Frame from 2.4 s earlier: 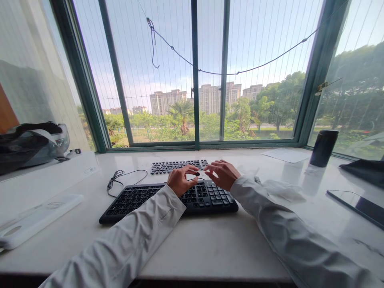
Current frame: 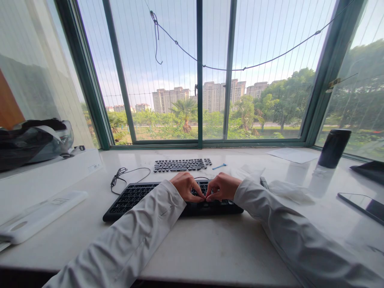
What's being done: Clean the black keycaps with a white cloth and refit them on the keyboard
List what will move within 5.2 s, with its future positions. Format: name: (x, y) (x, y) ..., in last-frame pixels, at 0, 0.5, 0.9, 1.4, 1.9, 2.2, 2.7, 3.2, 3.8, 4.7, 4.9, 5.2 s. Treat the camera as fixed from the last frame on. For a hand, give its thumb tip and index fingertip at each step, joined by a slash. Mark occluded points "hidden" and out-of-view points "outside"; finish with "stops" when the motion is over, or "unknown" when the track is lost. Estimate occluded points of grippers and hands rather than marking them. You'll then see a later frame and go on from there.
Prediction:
left hand: (203, 199)/(205, 195) (203, 199)/(204, 195) (202, 199)/(205, 199) (202, 198)/(198, 202) (201, 202)/(200, 204) (203, 201)/(204, 203) (208, 205)/(206, 198) (203, 198)/(197, 202) (204, 199)/(197, 201) (198, 178)/(191, 186) stops
right hand: (207, 200)/(208, 198) (207, 199)/(207, 198) (207, 200)/(209, 199) (206, 200)/(208, 199) (206, 200)/(208, 200) (206, 200)/(207, 199) (207, 200)/(207, 199) (206, 200)/(206, 199) (207, 200)/(206, 198) (231, 179)/(234, 178) (233, 180)/(234, 179) (232, 174)/(234, 174)

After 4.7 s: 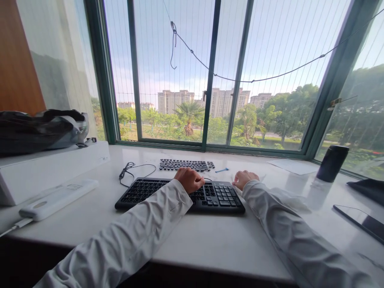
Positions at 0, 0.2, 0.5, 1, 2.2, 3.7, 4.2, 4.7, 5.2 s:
white cloth: (259, 178) (259, 178) hidden hidden hidden (235, 180) (217, 176) (211, 181) (211, 182)
left hand: (204, 178)/(196, 184) (204, 178)/(196, 184) (204, 177)/(197, 185) (203, 177)/(196, 184) (201, 173)/(196, 177) (208, 173)/(204, 170) (206, 175)/(205, 170) (210, 176)/(208, 170) (209, 178)/(209, 171)
right hand: (233, 183)/(236, 181) (235, 183)/(235, 182) (234, 178)/(236, 178) (227, 173)/(231, 176) (209, 170)/(212, 170) (235, 181)/(239, 179) (213, 168)/(214, 172) (209, 173)/(210, 172) (210, 174)/(211, 171)

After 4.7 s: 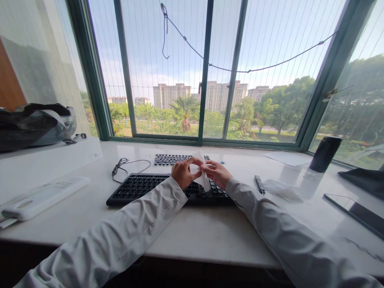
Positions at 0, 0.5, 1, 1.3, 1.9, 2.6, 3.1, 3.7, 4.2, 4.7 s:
right hand: (202, 167)/(204, 166) (204, 168)/(205, 165) (205, 167)/(203, 164) (205, 163)/(203, 164) (203, 165)/(200, 164) (204, 166)/(201, 168) (204, 164)/(199, 168) (202, 168)/(198, 171) (205, 162)/(203, 170) (202, 167)/(198, 169)

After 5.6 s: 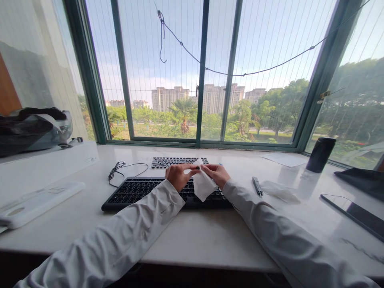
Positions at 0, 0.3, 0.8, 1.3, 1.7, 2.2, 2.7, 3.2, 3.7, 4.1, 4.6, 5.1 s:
white cloth: (203, 182) (201, 184) (202, 185) (202, 184) (198, 182) (198, 181) (198, 181) (200, 181) (197, 183) (199, 182) (235, 169) (244, 176)
right hand: (202, 165)/(199, 170) (200, 169)/(197, 170) (200, 169)/(198, 171) (202, 166)/(198, 169) (200, 168)/(196, 169) (201, 169)/(199, 167) (202, 166)/(200, 166) (201, 165)/(199, 168) (200, 167)/(198, 171) (203, 164)/(201, 169) (233, 166)/(237, 165) (202, 173)/(201, 174)

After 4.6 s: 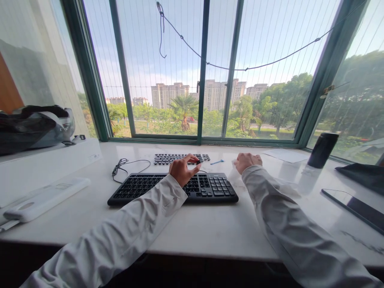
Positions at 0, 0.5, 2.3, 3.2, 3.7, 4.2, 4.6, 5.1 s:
black keycap: (199, 162) (201, 168) (198, 192) stops
white cloth: (236, 165) (247, 171) stops
left hand: (201, 164)/(198, 161) (205, 171)/(200, 167) (198, 193)/(199, 189) stops
right hand: (234, 162)/(238, 162) (204, 169)/(203, 170) (203, 193)/(202, 192) (202, 194)/(199, 190) (202, 194)/(199, 190) (201, 195)/(199, 191) (202, 196)/(201, 191) (200, 193)/(202, 193)

